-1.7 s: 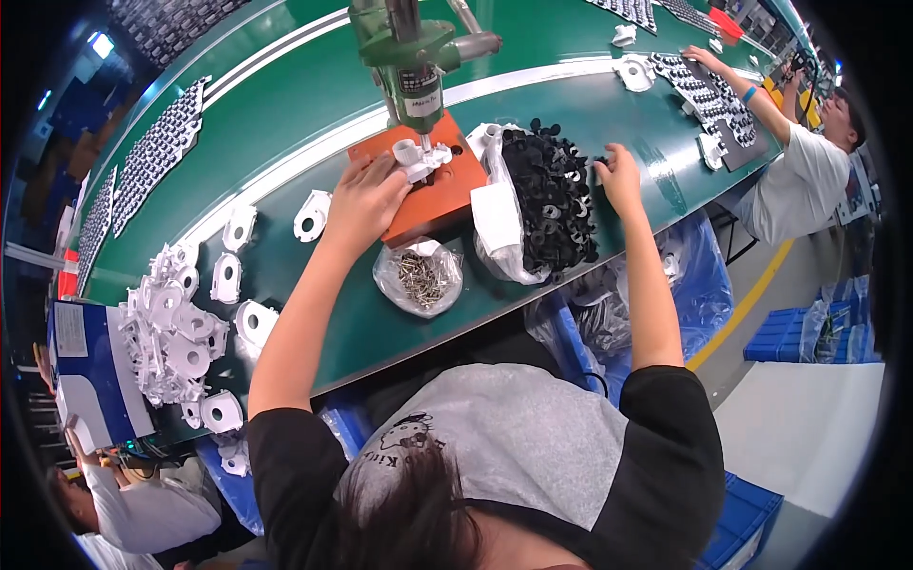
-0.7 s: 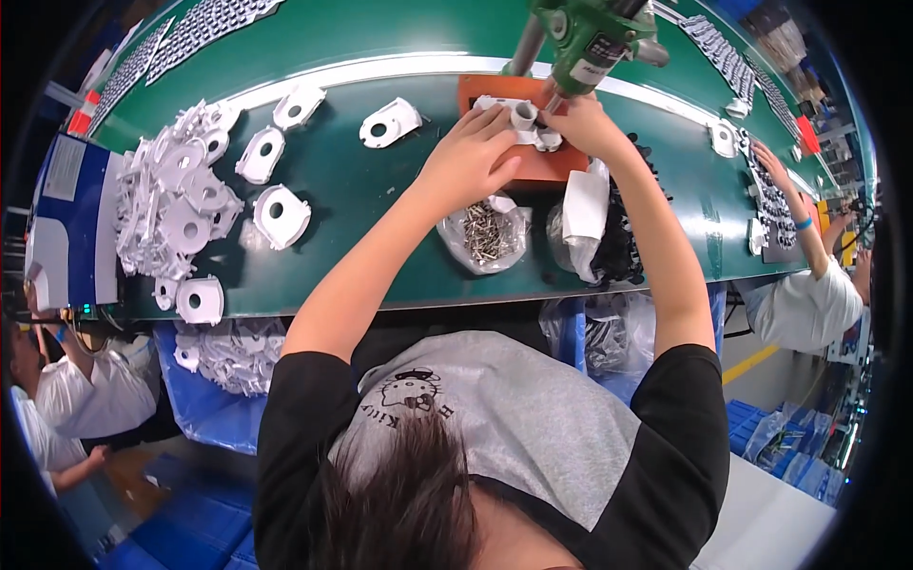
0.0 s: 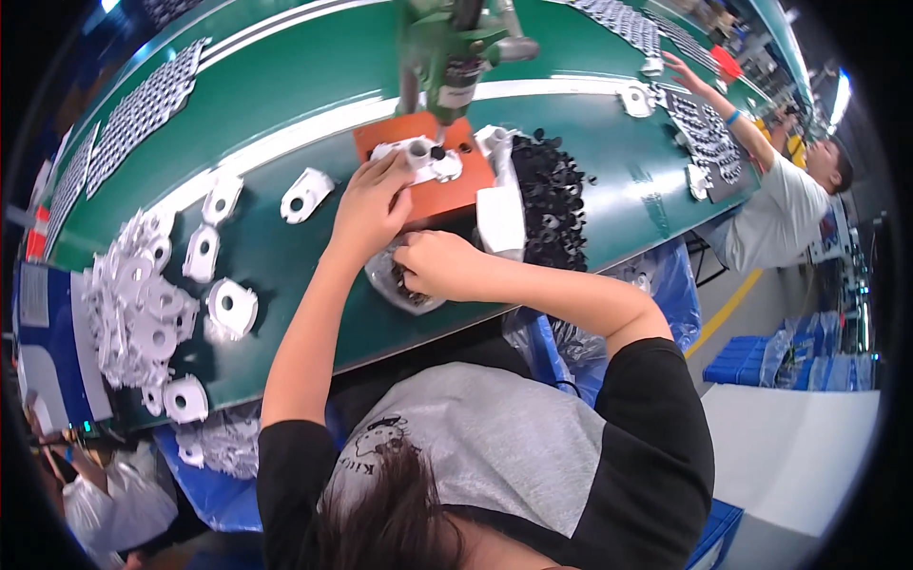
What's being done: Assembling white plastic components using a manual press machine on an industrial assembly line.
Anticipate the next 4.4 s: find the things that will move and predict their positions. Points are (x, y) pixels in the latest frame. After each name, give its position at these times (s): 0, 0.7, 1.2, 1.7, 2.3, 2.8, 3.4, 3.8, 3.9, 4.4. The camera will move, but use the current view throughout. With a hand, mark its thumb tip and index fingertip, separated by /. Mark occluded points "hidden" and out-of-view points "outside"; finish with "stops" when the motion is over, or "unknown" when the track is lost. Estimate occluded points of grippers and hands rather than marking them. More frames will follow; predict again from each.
white plastic housing: (422, 160) (419, 160) (414, 155) (413, 152) (428, 154) (427, 155) (423, 154) (384, 160) (373, 169) (281, 87)
white plastic housing: (698, 181) (698, 181) (698, 181) (698, 181) (698, 181) (698, 181) (698, 181) (698, 181) (692, 183) (658, 192)
press lever with red knob: (509, 17) (509, 17) (509, 17) (509, 17) (559, 11) (614, 9) outside (510, 10) stops
small black plastic cap: (438, 152) (438, 152) (438, 152) (438, 152) (438, 152) (438, 152) (438, 152) (389, 132) (378, 145) hidden
small metal pin: (401, 266) (445, 144) hidden hidden hidden hidden hidden hidden hidden hidden
left hand: (404, 189)/(406, 175) (408, 190)/(411, 173) (405, 189)/(409, 168) (419, 198)/(406, 171) (445, 203)/(424, 171) (435, 205)/(410, 176) (412, 165)/(400, 125) (390, 171)/(371, 130) (386, 177)/(368, 141) (291, 133)/(263, 110)
right hand: (414, 271)/(415, 265) (443, 144)/(443, 134) (448, 164)/(444, 154) (441, 170)/(435, 153) (542, 79)/(532, 82) outside outside (639, 133)/(658, 127) (664, 164)/(684, 161) (652, 201)/(665, 187)

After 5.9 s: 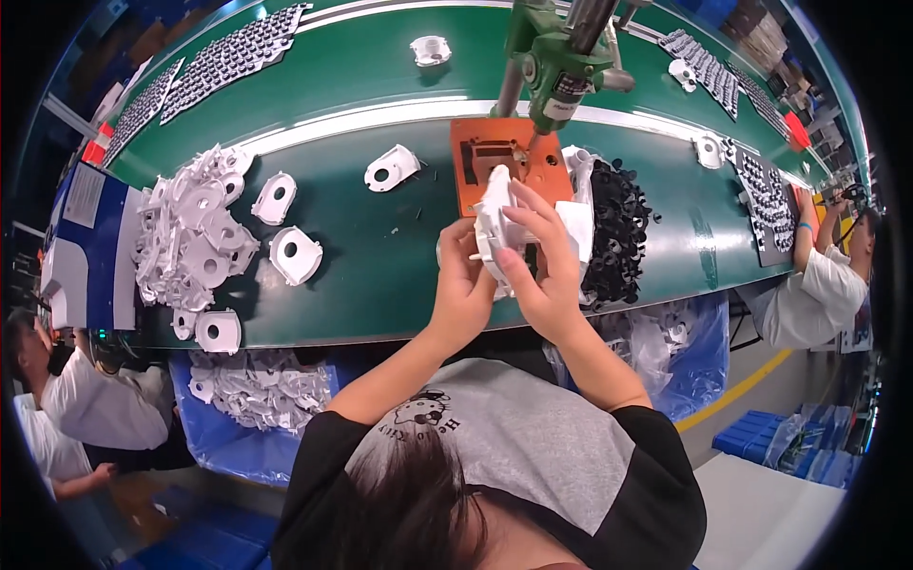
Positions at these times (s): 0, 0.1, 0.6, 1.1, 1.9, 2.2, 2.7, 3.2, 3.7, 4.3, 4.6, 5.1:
white plastic housing: (506, 225) (502, 224) (497, 264) (488, 277) (524, 183) (542, 152) (531, 158) (512, 158) (500, 150) (518, 155) (515, 157) (508, 156)
white plastic cover plate: (489, 228) (481, 224) (476, 270) (462, 286) hidden hidden hidden hidden hidden hidden hidden hidden
small black plastic cap: hidden hidden hidden hidden hidden (656, 226) (600, 164) (541, 142) (528, 157) stops
left hand: (496, 252)/(476, 216) (489, 250)/(475, 217) (459, 228)/(509, 247) (458, 237)/(504, 256) (475, 205)/(474, 190) (497, 169)/(504, 162) (499, 179)/(504, 166) (496, 182)/(507, 169) (508, 195)/(513, 171) stops
right hand: (501, 254)/(505, 210) (497, 253)/(504, 205) (519, 294)/(494, 250) (507, 311)/(472, 263) (640, 198)/(645, 190) (657, 221)/(665, 220) (610, 166)/(606, 161) (551, 147)/(547, 139) (534, 172)/(534, 160) (508, 259)/(504, 247) (480, 268)/(481, 260) (533, 205)/(528, 194)

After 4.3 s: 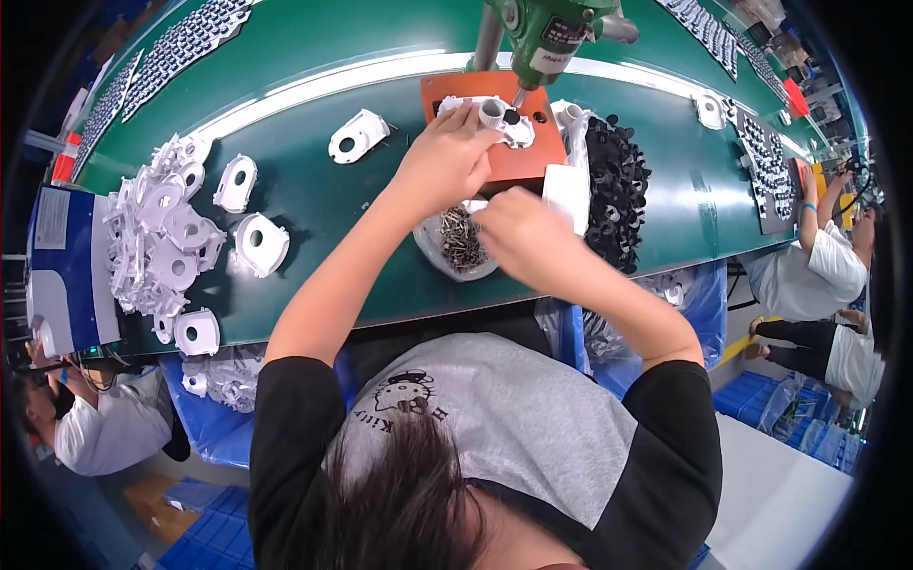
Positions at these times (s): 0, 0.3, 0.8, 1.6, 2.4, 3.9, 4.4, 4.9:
press lever with red knob: hidden hidden hidden hidden hidden (633, 6) (717, 81) outside
small metal pin: hidden hidden (507, 154) (510, 113) (515, 116) (514, 115) hidden hidden
left hand: (480, 155)/(490, 131) (483, 156)/(485, 129) (483, 154)/(484, 131) (486, 156)/(486, 135) (487, 155)/(486, 135) (504, 170)/(488, 127) (514, 180)/(494, 138) (475, 129)/(471, 90)
right hand: (489, 233)/(484, 220) (460, 241)/(461, 233) (515, 172)/(509, 158) (516, 126)/(517, 116) (516, 132)/(532, 127) (566, 38)/(558, 41) (835, 243)/(813, 219) unknown

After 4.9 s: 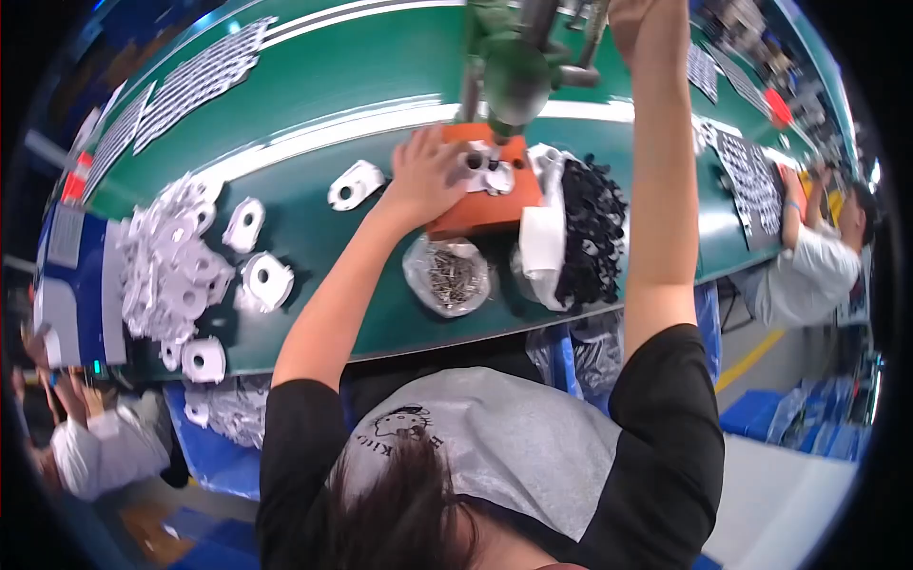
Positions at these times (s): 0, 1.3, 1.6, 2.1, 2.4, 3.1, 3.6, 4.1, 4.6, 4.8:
white plastic housing: (481, 167) (355, 57) (355, 57) (355, 57) (355, 57) hidden hidden hidden hidden hidden
white plastic housing: (544, 158) (474, 225) (475, 215) (474, 221) (469, 227) (460, 155) (478, 166) stops
white plastic cover plate: (244, 225) (384, 215) (418, 244) (439, 245) (437, 251) (454, 168) hidden hidden hidden hidden
press lever with red knob: (595, 28) hidden (577, 44) (577, 44) (577, 44) (577, 44) (577, 44) (577, 44) hidden hidden
small black plastic cap: hidden hidden hidden hidden hidden hidden (639, 206) (566, 156) (495, 164) (495, 165)
left hand: (464, 179)/(459, 142) (366, 188)/(357, 181) (439, 256)/(424, 208) (428, 281)/(426, 220) (436, 285)/(423, 220) (447, 146)/(440, 141) (458, 153)/(461, 137) (455, 165)/(453, 150) (464, 205)/(467, 185) (465, 202)/(471, 184)
right hand: outside (499, 234)/(507, 196) (467, 248)/(477, 210) (480, 243)/(487, 205) (476, 251)/(478, 211) (629, 201)/(631, 195) (640, 198)/(636, 202) (571, 159)/(566, 150) (502, 182)/(499, 168) (502, 178)/(506, 172)

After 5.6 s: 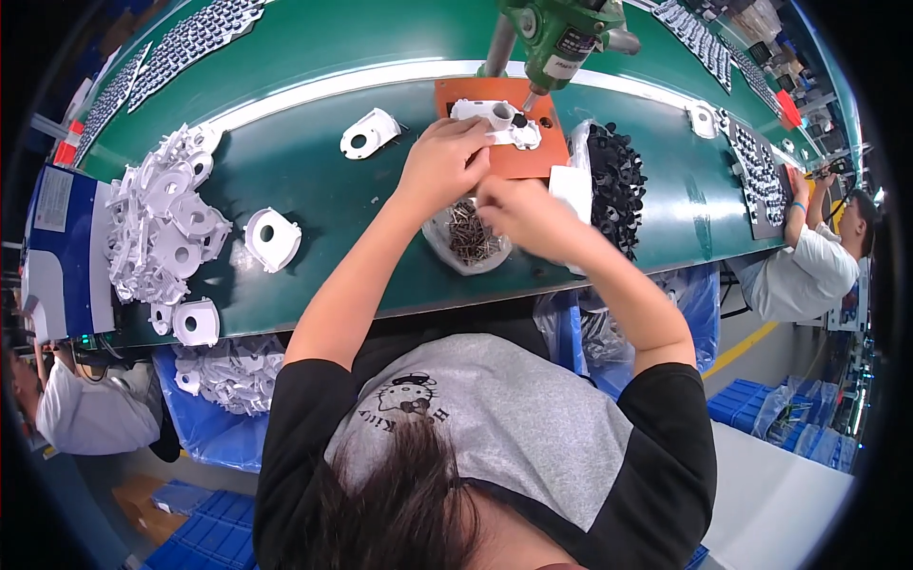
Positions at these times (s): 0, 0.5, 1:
small metal pin: (479, 204) (532, 112) (528, 113)
right hand: (487, 210)/(489, 202) (540, 112)/(538, 102) (529, 111)/(530, 105)

